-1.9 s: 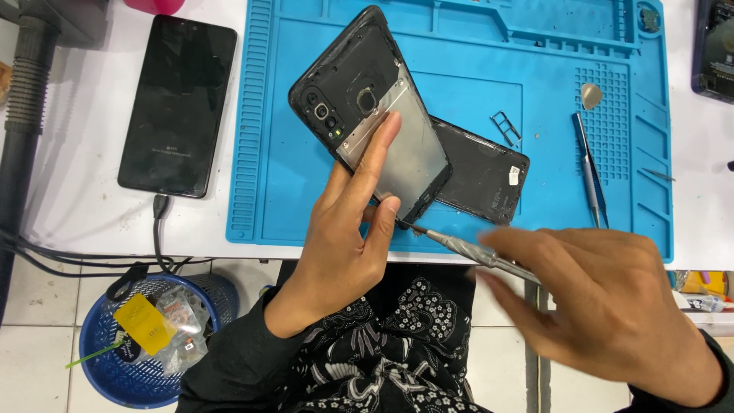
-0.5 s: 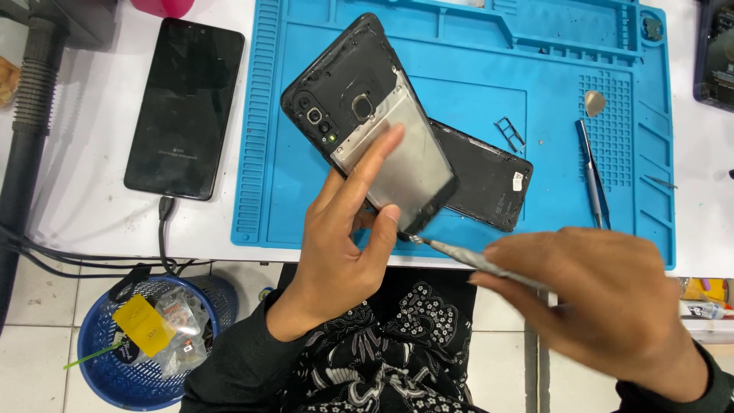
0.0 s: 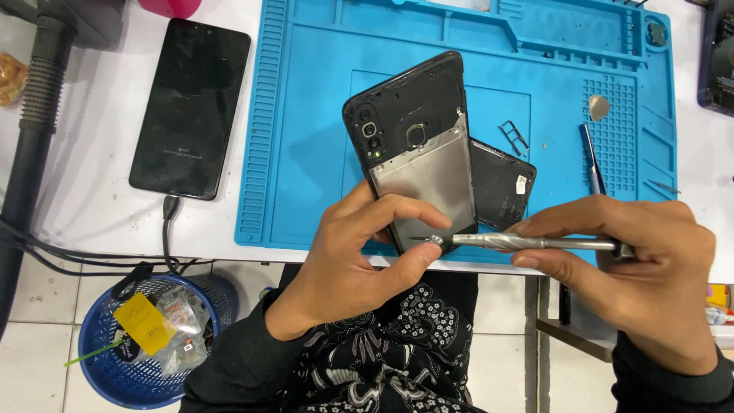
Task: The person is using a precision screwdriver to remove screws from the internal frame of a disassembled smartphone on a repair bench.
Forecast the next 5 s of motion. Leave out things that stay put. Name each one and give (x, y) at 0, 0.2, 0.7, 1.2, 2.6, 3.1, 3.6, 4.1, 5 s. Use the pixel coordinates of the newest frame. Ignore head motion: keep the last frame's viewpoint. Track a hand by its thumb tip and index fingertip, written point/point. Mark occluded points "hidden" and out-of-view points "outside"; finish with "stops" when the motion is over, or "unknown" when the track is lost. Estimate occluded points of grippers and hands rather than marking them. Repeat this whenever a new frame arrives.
opened black smartphone with silver metal plate: (413, 156) (417, 159) (406, 156) (395, 149) (366, 132) (366, 133) (364, 132) (375, 135) (377, 136)
silver precision screwdriver: (522, 242) (521, 243) (511, 261) (534, 257) (523, 241) (502, 259) stops
left hand: (434, 247)/(441, 231) (429, 244)/(436, 244) (423, 236)/(426, 239) (412, 221)/(412, 220) (404, 209)/(406, 209) (408, 211)/(407, 211) (407, 212)/(408, 210) (417, 215)/(416, 215) (418, 217)/(417, 216)
right hand: (513, 255)/(522, 231) (506, 258)/(510, 233) (499, 278)/(506, 246) (531, 281)/(546, 247) (553, 270)/(550, 245) (550, 264)/(513, 271) (531, 289)/(503, 272) (485, 289)/(526, 277) (492, 274)/(509, 268)

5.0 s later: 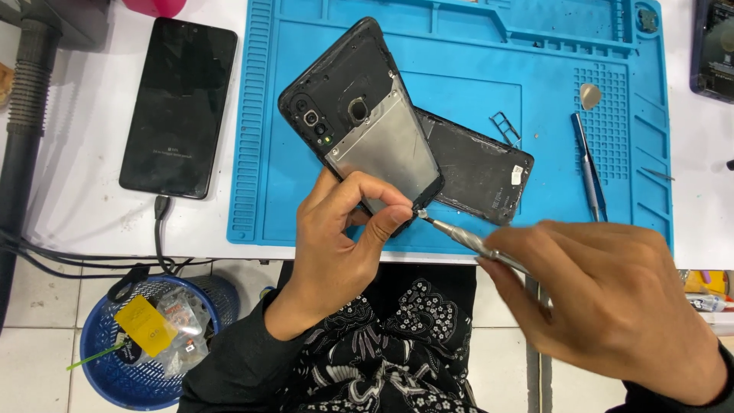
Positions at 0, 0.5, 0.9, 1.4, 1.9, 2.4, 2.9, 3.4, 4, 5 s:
silver precision screwdriver: (489, 250) (488, 249) (490, 247) (487, 253) (496, 248) (509, 240) (506, 237) (517, 229) (506, 222) (506, 228)
left hand: (406, 207)/(406, 207) (406, 207)/(406, 210) (406, 207)/(406, 210) (403, 207)/(406, 210) (393, 201)/(392, 205) (387, 203)/(390, 208) (389, 207)/(391, 217) (382, 199)/(375, 134) (384, 199)/(382, 139) (388, 199)/(398, 146)
right hand: (482, 263)/(498, 256) (467, 287)/(514, 263) (468, 285)/(476, 214) (472, 273)/(493, 253) (495, 271)/(505, 244) (513, 260)/(511, 217) (510, 254)/(508, 222) (551, 261)/(529, 232) (523, 242)/(513, 225) (519, 247)/(538, 246)

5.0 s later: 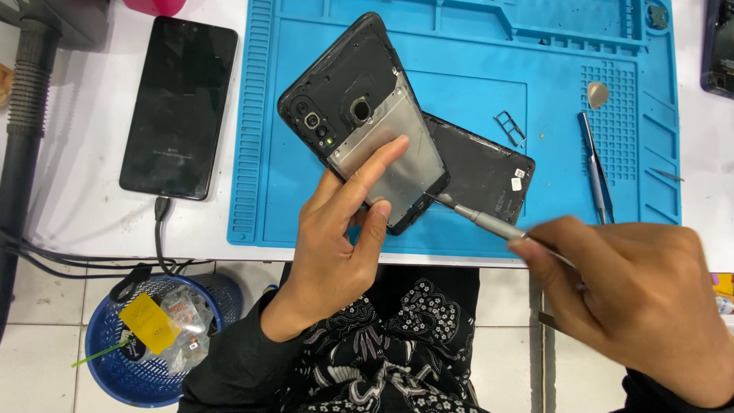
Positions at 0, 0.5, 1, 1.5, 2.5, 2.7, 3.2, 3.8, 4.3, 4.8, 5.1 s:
opened black smartphone with silver metal plate: (365, 124) (365, 125) (365, 125) (357, 125) (371, 140) (370, 139) (369, 137) stops
silver precision screwdriver: (509, 232) (513, 232) (509, 232) (507, 225) (521, 243) (526, 242) (518, 252) (536, 232) stops
left hand: (387, 203)/(398, 148) (390, 203)/(399, 147) (390, 202)/(397, 147) (381, 200)/(391, 146) (396, 213)/(402, 218) (395, 211)/(401, 218) (398, 212)/(404, 212) (388, 203)/(403, 159) stops
right hand: (522, 251)/(541, 250) (490, 276)/(518, 214) (501, 255)/(539, 246) (502, 246)/(520, 221) (519, 257)/(527, 234) (525, 255)/(536, 227) (521, 277)/(526, 243) (561, 257)/(545, 234) (540, 261)/(549, 223) (542, 256)/(553, 226) (559, 250)/(532, 239)

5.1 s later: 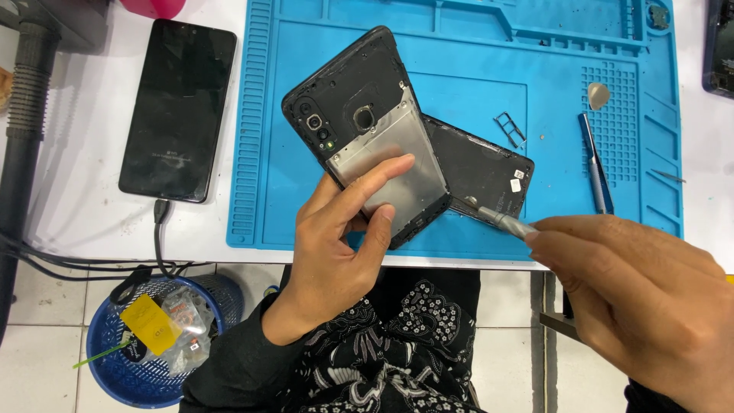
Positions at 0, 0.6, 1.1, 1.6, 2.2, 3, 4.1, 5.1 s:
opened black smartphone with silver metal plate: (368, 135) (371, 136) (372, 136) (373, 137) (373, 136) (386, 153) (378, 150) (372, 142)
silver precision screwdriver: (532, 235) (534, 239) (535, 237) (532, 237) (527, 240) (518, 230) (531, 246) (545, 253)
left hand: (388, 205)/(404, 165) (388, 205)/(407, 165) (389, 206)/(408, 164) (390, 205)/(410, 165) (391, 205)/(408, 163) (419, 239)/(422, 215) (406, 220)/(408, 217) (394, 209)/(410, 182)
right hand: (562, 252)/(534, 241) (539, 258)/(565, 265) (544, 258)/(550, 224) (512, 276)/(546, 241) (518, 256)/(536, 243) (520, 239)/(523, 217) (539, 257)/(548, 237) (581, 282)/(559, 261)

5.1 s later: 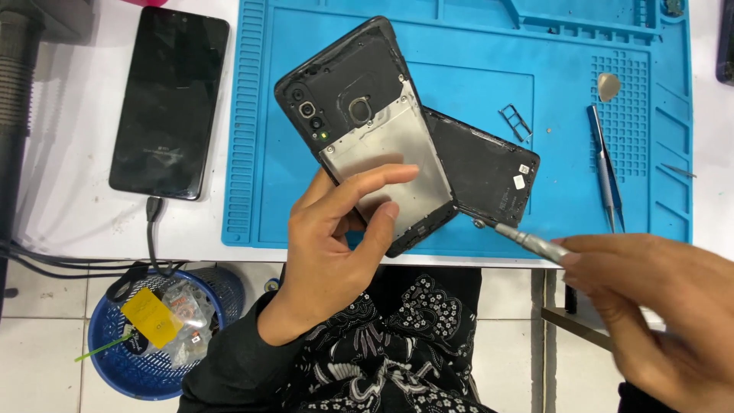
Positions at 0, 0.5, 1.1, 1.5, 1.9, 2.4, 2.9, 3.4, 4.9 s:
right hand: (587, 282)/(565, 260) (578, 278)/(552, 252) (559, 274)/(548, 241) (559, 275)/(550, 243) (559, 272)/(548, 242) (555, 273)/(546, 241) (534, 278)/(560, 263) (547, 267)/(552, 243) (503, 286)/(538, 232)

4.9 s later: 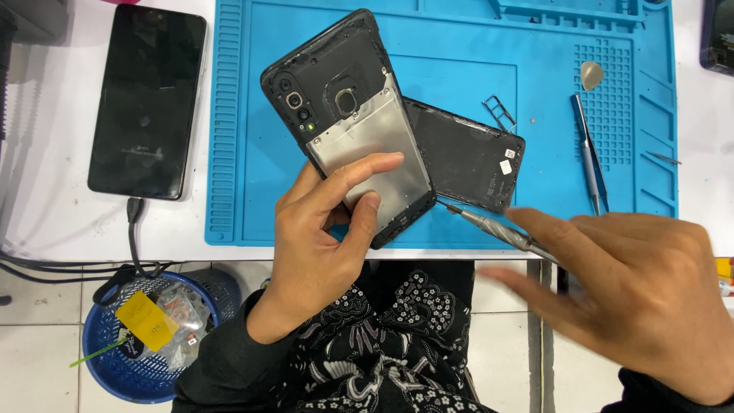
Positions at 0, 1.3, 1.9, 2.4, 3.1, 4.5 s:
opened black smartphone with silver metal plate: (351, 127) (357, 142) (353, 139) (351, 137) (351, 137) (356, 144)
silver precision screwdriver: (522, 242) (494, 218) (502, 221) (510, 222) (507, 230) (505, 260)
left hand: (374, 194)/(393, 163) (390, 223)/(397, 217) (379, 209)/(390, 207) (383, 207)/(387, 211) (381, 209)/(386, 212) (380, 228)/(387, 229)
right hand: (488, 278)/(521, 223) (486, 220)/(489, 225) (499, 219)/(499, 224) (511, 222)/(510, 221) (511, 239)/(519, 217) (518, 283)/(512, 239)

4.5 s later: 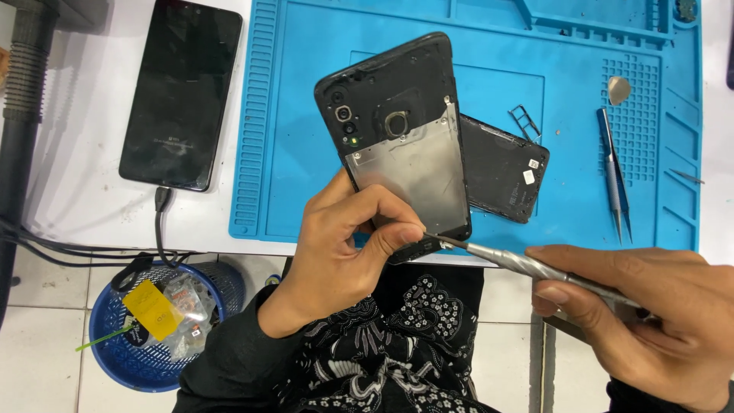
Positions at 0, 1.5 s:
opened black smartphone with silver metal plate: (396, 146) (413, 158)
silver precision screwdriver: (533, 268) (584, 235)
left hand: (416, 229)/(420, 232) (417, 221)/(444, 196)
right hand: (547, 293)/(541, 248) (605, 266)/(610, 216)

